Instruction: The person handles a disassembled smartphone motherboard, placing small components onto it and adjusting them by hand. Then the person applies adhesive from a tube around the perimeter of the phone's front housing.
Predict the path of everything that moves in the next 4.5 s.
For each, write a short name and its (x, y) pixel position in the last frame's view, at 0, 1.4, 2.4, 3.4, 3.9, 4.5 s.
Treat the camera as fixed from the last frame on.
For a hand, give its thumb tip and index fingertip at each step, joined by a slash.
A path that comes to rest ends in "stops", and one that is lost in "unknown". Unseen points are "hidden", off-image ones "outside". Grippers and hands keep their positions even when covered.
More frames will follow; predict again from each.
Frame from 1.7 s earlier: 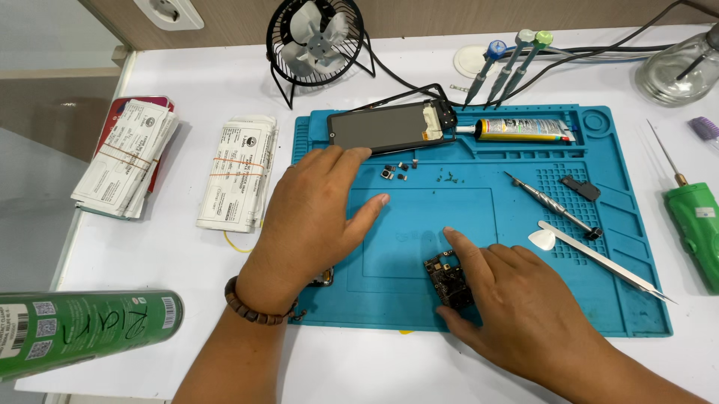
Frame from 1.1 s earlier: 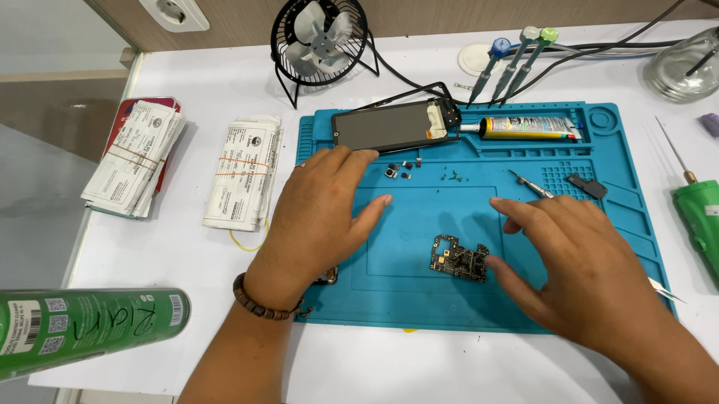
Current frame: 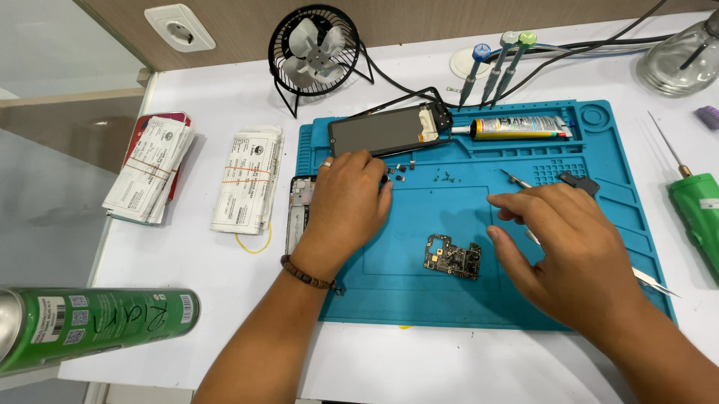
large square camera module: (385, 177) (436, 239) stops
left hand: (387, 183)/(380, 180) (434, 247)/(440, 242) (436, 250)/(436, 244) (438, 245)/(435, 243) (437, 244)/(431, 241) (434, 240)/(433, 237)
right hand: (493, 230)/(493, 204) (470, 246)/(468, 221) (464, 258)/(460, 234) (461, 262)/(449, 245) (462, 261)/(452, 249) (461, 255)/(448, 247)

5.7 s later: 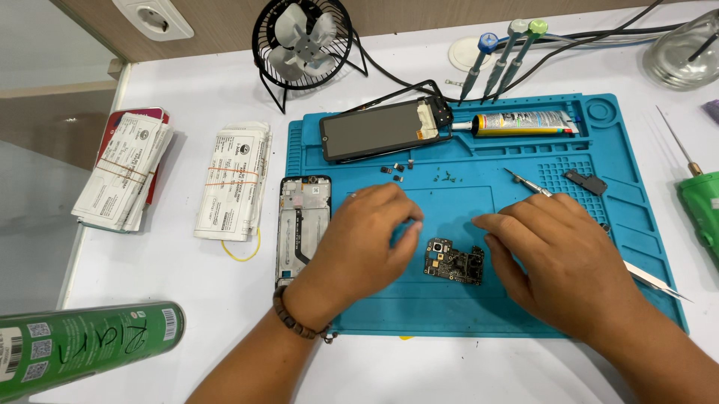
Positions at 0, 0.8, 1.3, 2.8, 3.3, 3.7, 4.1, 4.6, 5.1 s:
left hand: (417, 225)/(419, 224) (380, 181)/(384, 162) (385, 177)/(387, 171) (385, 180)/(388, 174) (399, 185)/(401, 163) (400, 181)/(402, 169) (402, 181)/(403, 179) (410, 181)/(408, 186) (436, 220)/(456, 215)

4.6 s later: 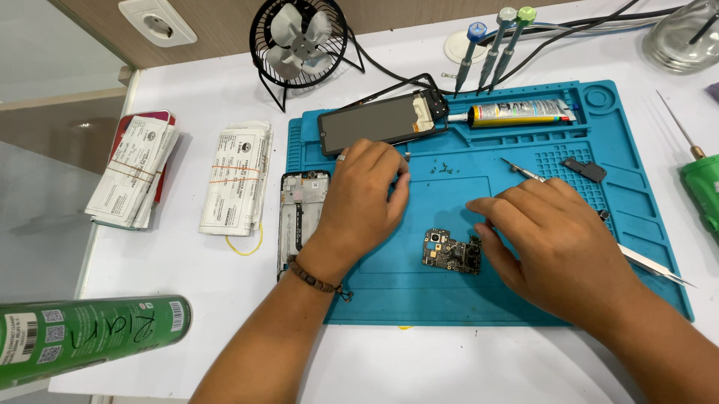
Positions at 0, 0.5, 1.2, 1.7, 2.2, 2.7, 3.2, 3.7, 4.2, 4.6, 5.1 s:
small camera module with flex connector: hidden hidden (435, 233) (436, 232) (425, 234) (432, 227) (437, 227) (449, 238) stops
left hand: (405, 173)/(402, 177) (428, 208)/(448, 202) (433, 232)/(426, 238) (435, 233)/(438, 233) (423, 237)/(429, 236) (429, 234)/(426, 231) (438, 233)/(446, 223) (457, 248)/(446, 235) stops
right hand: (479, 226)/(475, 212) (484, 223)/(478, 211) (480, 227)/(474, 210) (481, 227)/(474, 211) (480, 228)/(474, 212) (474, 236)/(468, 217) (463, 245)/(457, 227) (452, 250)/(459, 239) stops

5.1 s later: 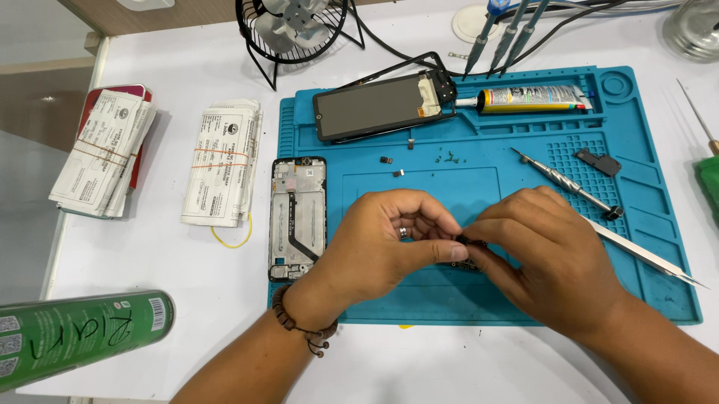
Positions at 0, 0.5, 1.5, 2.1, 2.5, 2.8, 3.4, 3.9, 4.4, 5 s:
smartphone motherboard: (463, 263) (463, 263) (463, 263) (463, 263) (463, 263) (453, 252) (448, 254) (428, 252) stops
small camera module with flex connector: (462, 239) (456, 235) (471, 223) (467, 216) (458, 229) (449, 236) (446, 238) (432, 237) (430, 237) hidden
left hand: (468, 253)/(456, 236) (453, 235)/(453, 222) (377, 184)/(378, 178) (379, 166)/(380, 164) (416, 209)/(415, 220) (437, 233)/(432, 248) (434, 237)/(436, 247) (418, 229)/(409, 234) (426, 233)/(416, 230) (427, 231)/(413, 228)
right hand: (462, 249)/(468, 236) (459, 247)/(472, 232) (472, 229)/(475, 221) (470, 224)/(475, 216) (460, 239)/(463, 228) (453, 249)/(454, 238) (450, 250)/(450, 239) (438, 248)/(439, 235) (438, 250)/(437, 237) (444, 253)/(442, 241)

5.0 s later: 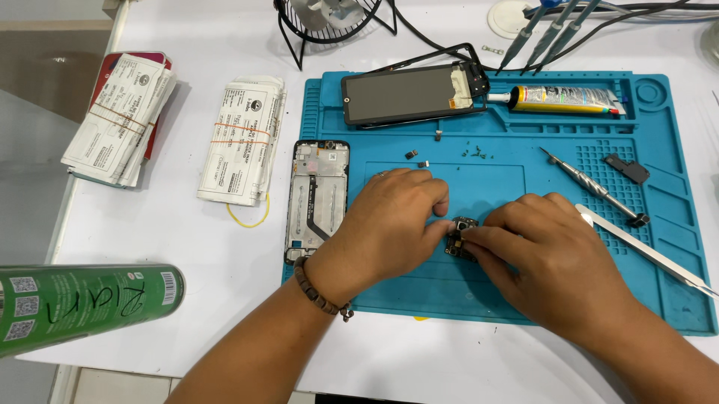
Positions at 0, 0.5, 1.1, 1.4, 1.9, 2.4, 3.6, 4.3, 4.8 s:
smartphone motherboard: (462, 240) (462, 240) (462, 240) (462, 241) (476, 240) (464, 240) (480, 242) (481, 244) (484, 235)
right hand: (468, 246)/(467, 234) (468, 250)/(462, 243) (467, 255)/(457, 242) (473, 246)/(471, 236) (479, 256)/(477, 210) (469, 257)/(457, 235) (483, 268)/(475, 214) (483, 269)/(477, 217) (486, 254)/(491, 211)

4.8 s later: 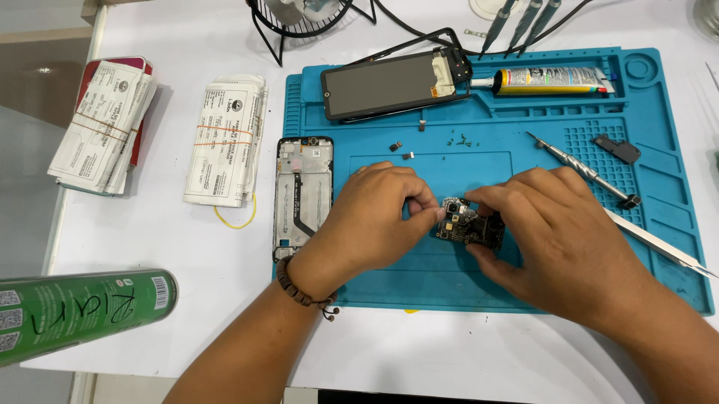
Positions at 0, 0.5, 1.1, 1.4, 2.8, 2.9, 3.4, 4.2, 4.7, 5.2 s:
smartphone motherboard: (470, 224) (474, 220) (459, 224) (465, 224) (465, 224) (465, 225) (456, 225) (448, 229) stops
small camera module with flex connector: (442, 210) (445, 211) (439, 213) (441, 210) hidden hidden (426, 218) (432, 221) (433, 219) hidden
left hand: (443, 211)/(431, 223) (444, 207)/(434, 220) (433, 209)/(424, 218) (437, 212)/(428, 220) (434, 218)/(425, 225) (435, 218)/(426, 224) (422, 218)/(412, 226) (426, 222)/(413, 228) (428, 222)/(418, 224) (433, 218)/(424, 223)
right hand: (473, 244)/(474, 200) (476, 242)/(477, 204) (468, 242)/(457, 221) (471, 240)/(462, 206) (471, 240)/(459, 208) (471, 240)/(459, 208) (467, 244)/(445, 207) (456, 227)/(443, 211) (459, 226)/(446, 197) (454, 226)/(452, 215)

